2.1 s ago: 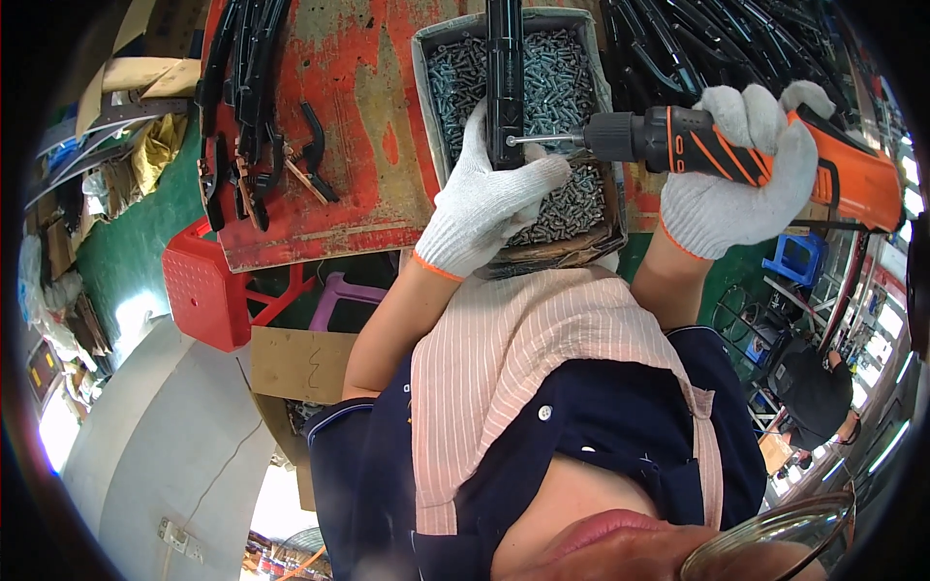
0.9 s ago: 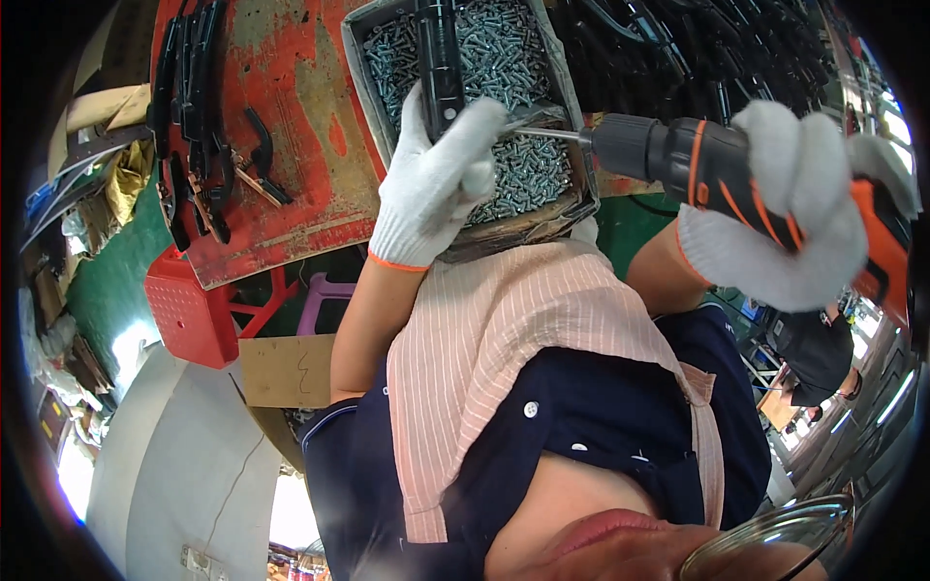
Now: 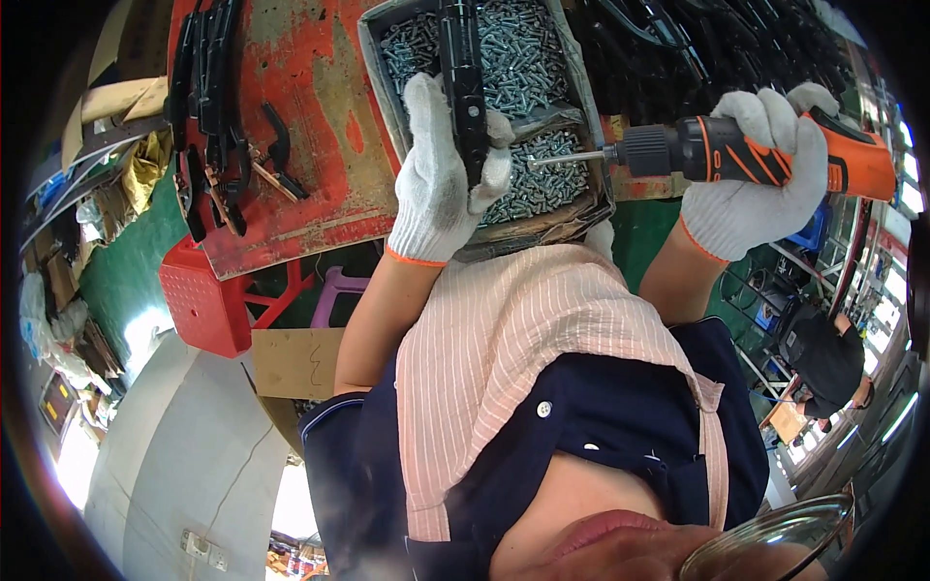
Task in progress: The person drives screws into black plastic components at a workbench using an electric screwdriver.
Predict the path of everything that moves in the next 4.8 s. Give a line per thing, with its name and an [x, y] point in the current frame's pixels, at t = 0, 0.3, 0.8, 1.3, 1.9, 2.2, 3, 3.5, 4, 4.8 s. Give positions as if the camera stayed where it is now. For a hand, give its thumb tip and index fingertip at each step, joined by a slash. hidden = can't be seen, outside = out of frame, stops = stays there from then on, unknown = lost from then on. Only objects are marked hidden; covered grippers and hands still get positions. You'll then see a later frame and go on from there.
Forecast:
orange and black electric screwdriver: [756, 151] [734, 126] [728, 128] [709, 97] [716, 106] [742, 147] [730, 226] [831, 234] [485, 7] [513, 59]
black electrode holder with cable: [464, 80] [463, 80] [462, 80] [456, 74] [462, 70] [460, 73] [478, 57] [419, 84] [354, 121] [354, 121]
copper clamp jaw with black lever: [235, 177] [235, 177] [235, 177] [235, 177] [235, 177] [235, 177] [235, 177] [235, 177] [235, 177] [291, 81]
left hand: [414, 82]/[491, 107] [399, 83]/[496, 112] [397, 85]/[494, 108] [377, 88]/[496, 107] [516, 122]/[478, 80] [427, 78]/[498, 95] [432, 78]/[492, 75] [460, 130]/[435, 100] [347, 178]/[305, 142] [304, 95]/[263, 68]
right hand: [807, 134]/[824, 106] [789, 106]/[806, 72] [795, 118]/[816, 76] [760, 64]/[766, 38] [779, 81]/[787, 53] [797, 134]/[835, 121] [642, 183]/[770, 160] unknown

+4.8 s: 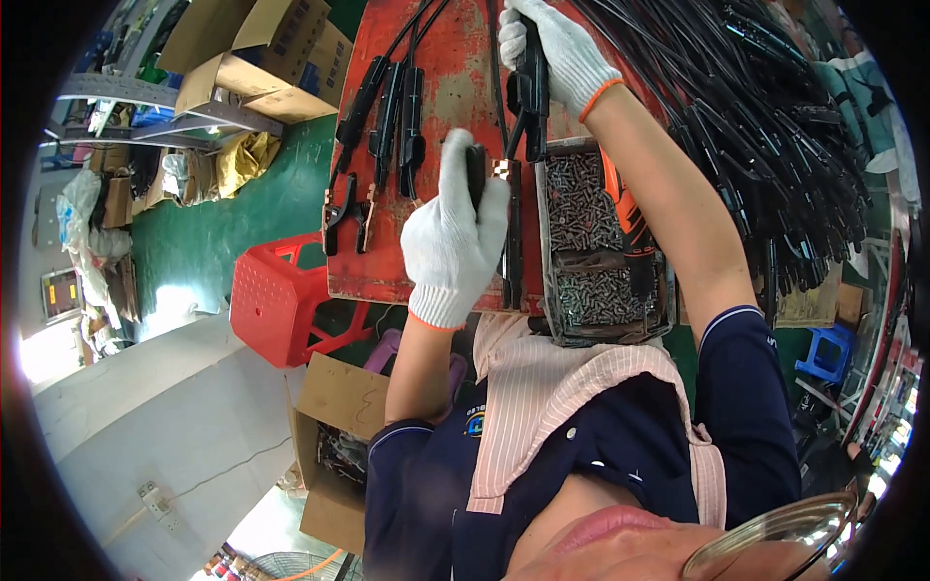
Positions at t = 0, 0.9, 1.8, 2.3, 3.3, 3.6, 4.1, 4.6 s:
orange and black electric screwdriver: [628, 211] [628, 211] [751, 273] [757, 278] [746, 242] [750, 254] [743, 275] [743, 254]
black plastic holder handle with cable: [532, 90] [582, 158] [582, 195] [587, 180] [583, 190] [585, 191] [586, 189] [583, 180]
left hand: [491, 186]/[461, 149] [617, 206]/[567, 146] [605, 218]/[607, 220] [592, 199]/[602, 215] [540, 187]/[584, 192] [549, 188]/[586, 191] [554, 190]/[591, 205] [549, 188]/[579, 189]
right hand: outside/[518, 13] [579, 58]/[621, 18] [778, 261]/[765, 253] [782, 266]/[767, 265] [786, 221]/[789, 207] [793, 234]/[797, 223] [750, 253]/[777, 230] [747, 253]/[806, 217]

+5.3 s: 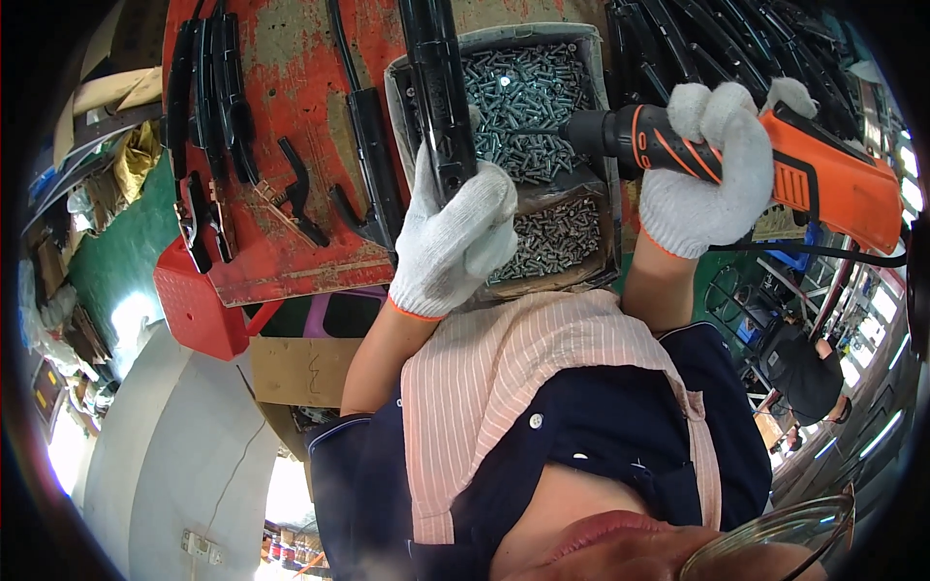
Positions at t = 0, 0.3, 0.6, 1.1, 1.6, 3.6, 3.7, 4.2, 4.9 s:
orange and black electric screwdriver: [734, 153] [775, 163] [774, 166] [755, 171] [759, 184] [768, 223] [771, 226] [752, 231] [828, 307]
black plastic holder handle with cable: [439, 90] [465, 91] [473, 85] [475, 82] [474, 76] [478, 72] [481, 75] [497, 92] [416, 92]
left hand: [487, 186]/[465, 120] [537, 178]/[481, 121] [544, 171]/[491, 125] [549, 174]/[491, 123] [474, 134]/[486, 128] [495, 137]/[497, 128] [512, 146]/[492, 125] [559, 187]/[486, 125] [496, 229]/[413, 130]
right hand: [749, 127]/[782, 91] [829, 158]/[844, 144] [834, 161]/[844, 142] [797, 153]/[824, 133] [799, 192]/[824, 139] [809, 228]/[855, 177] [810, 231]/[853, 179] [799, 250]/[829, 209] unknown

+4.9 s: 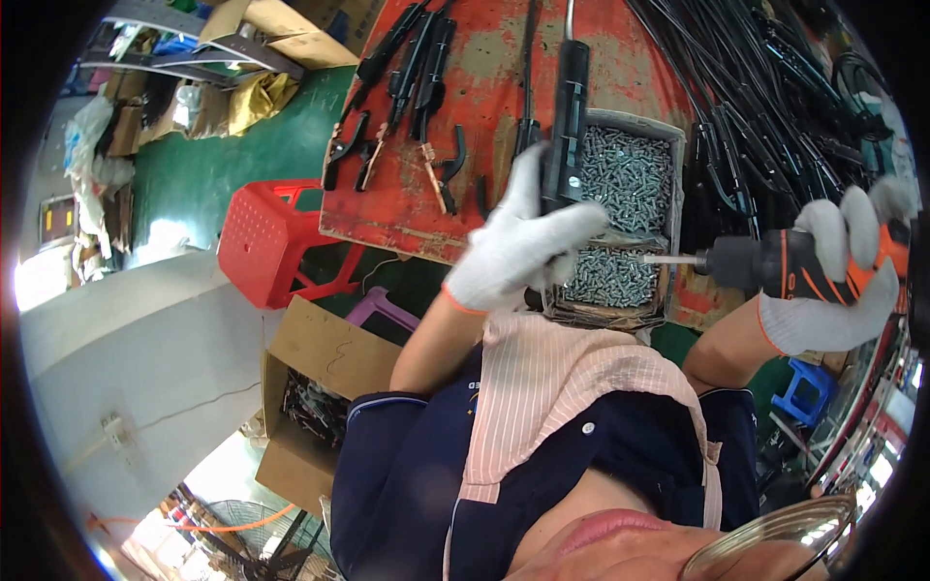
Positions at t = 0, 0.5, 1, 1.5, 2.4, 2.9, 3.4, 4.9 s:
orange and black electric screwdriver: [814, 264] [659, 142] [664, 131] [664, 131] [664, 131] [650, 171] [741, 237] [767, 266]
black plastic holder handle with cable: [565, 128] [530, 160] stops
black plastic holder handle with cable: [434, 70] [434, 70] [434, 70] [498, 35] [571, 84] [572, 149] [557, 145] [582, 178]
copper clamp jaw with black lever: [440, 177] [440, 177] [426, 120] [455, 101] [531, 58] hidden hidden hidden
left hand: [598, 217]/[550, 155] [484, 180]/[467, 153] [453, 131]/[442, 145] [451, 93]/[450, 64] [527, 77]/[505, 34] [605, 202]/[597, 172] [555, 169]/[587, 168] [549, 158]/[598, 182]
right hand: [860, 242]/[874, 180] [641, 156]/[677, 108] [555, 70]/[561, 47] outside/[501, 5] outside/[563, 7] [643, 175]/[687, 127] [813, 206]/[792, 143] [809, 250]/[811, 233]

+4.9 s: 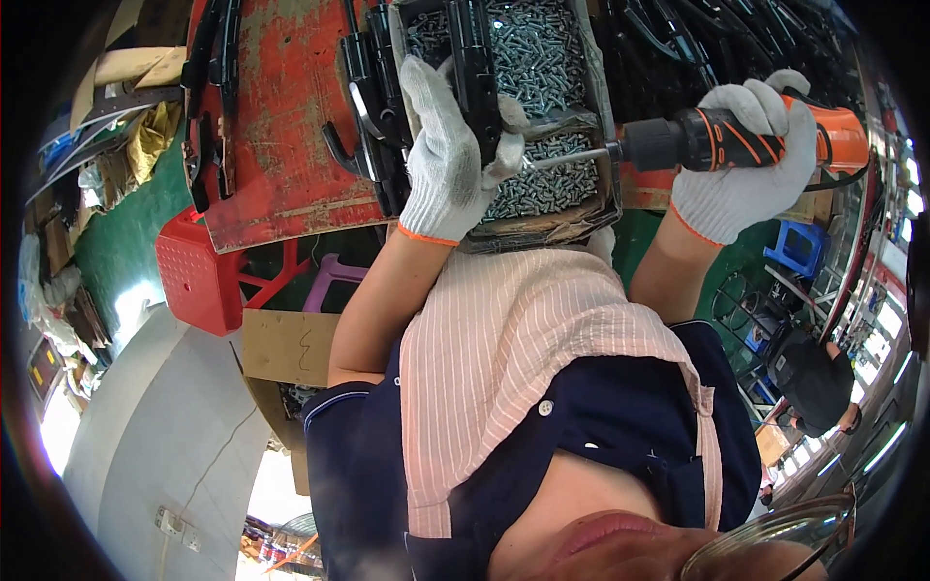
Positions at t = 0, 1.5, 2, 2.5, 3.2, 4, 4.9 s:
orange and black electric screwdriver: [748, 139] [762, 158] [718, 44] [770, 70] [752, 91] [730, 49] [526, 1]
black plastic holder handle with cable: [474, 73] [480, 53] [466, 48] [478, 47] [486, 39] [499, 33] [393, 64]
left hand: [408, 67]/[492, 71] [437, 73]/[501, 85] [514, 102]/[484, 69] [540, 108]/[491, 82] [548, 108]/[491, 73] [558, 108]/[487, 75] [257, 139]/[242, 134]
right hand: [805, 119]/[803, 97] [814, 155]/[858, 156] [728, 26]/outside [826, 62]/[834, 46] [778, 71]/[807, 48] [699, 14]/outside [535, 34]/outside

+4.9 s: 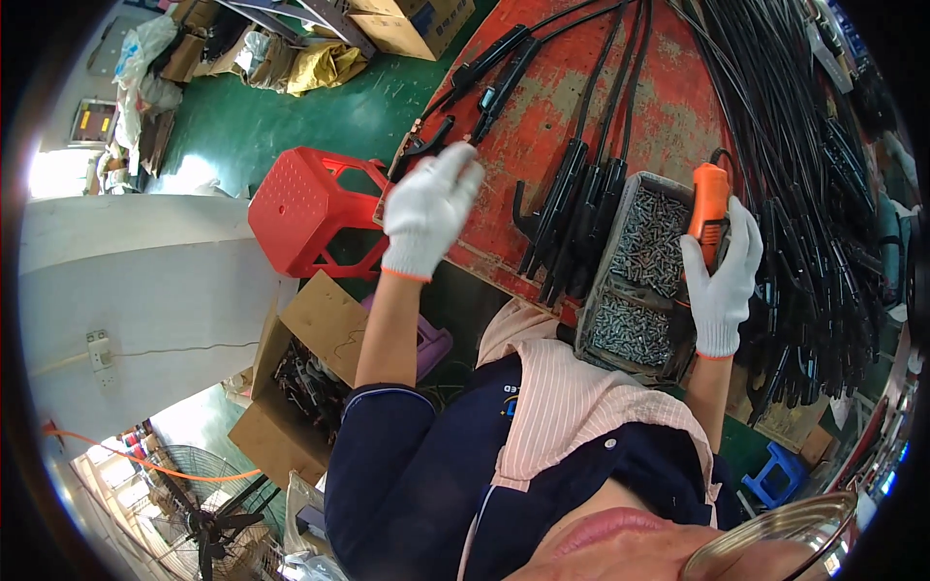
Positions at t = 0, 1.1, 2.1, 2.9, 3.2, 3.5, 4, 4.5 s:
orange and black electric screwdriver: [706, 225] [738, 229] [738, 229] [738, 229] [738, 229] [703, 252] [780, 387] [774, 365]
black plastic holder handle with cable: [507, 80] [507, 80] [663, 121] [664, 170] [655, 214] [630, 217] [642, 221] [644, 228]
copper clamp jaw with black lever: hidden [494, 208] [626, 124] hidden hidden hidden hidden hidden
left hand: [481, 174]/[467, 157] [500, 173]/[483, 175] [615, 125]/[601, 76] [671, 160]/[670, 141] [682, 273]/[678, 247] [651, 288]/[642, 269] [649, 252]/[663, 260] [664, 270]/[658, 274]
right hand: [691, 240]/[733, 200] [629, 223]/[651, 147] [695, 91]/[691, 85] [729, 94]/[713, 113] [716, 192]/[764, 157] [685, 252]/[732, 216] [804, 409]/[829, 391] [780, 355]/[799, 338]

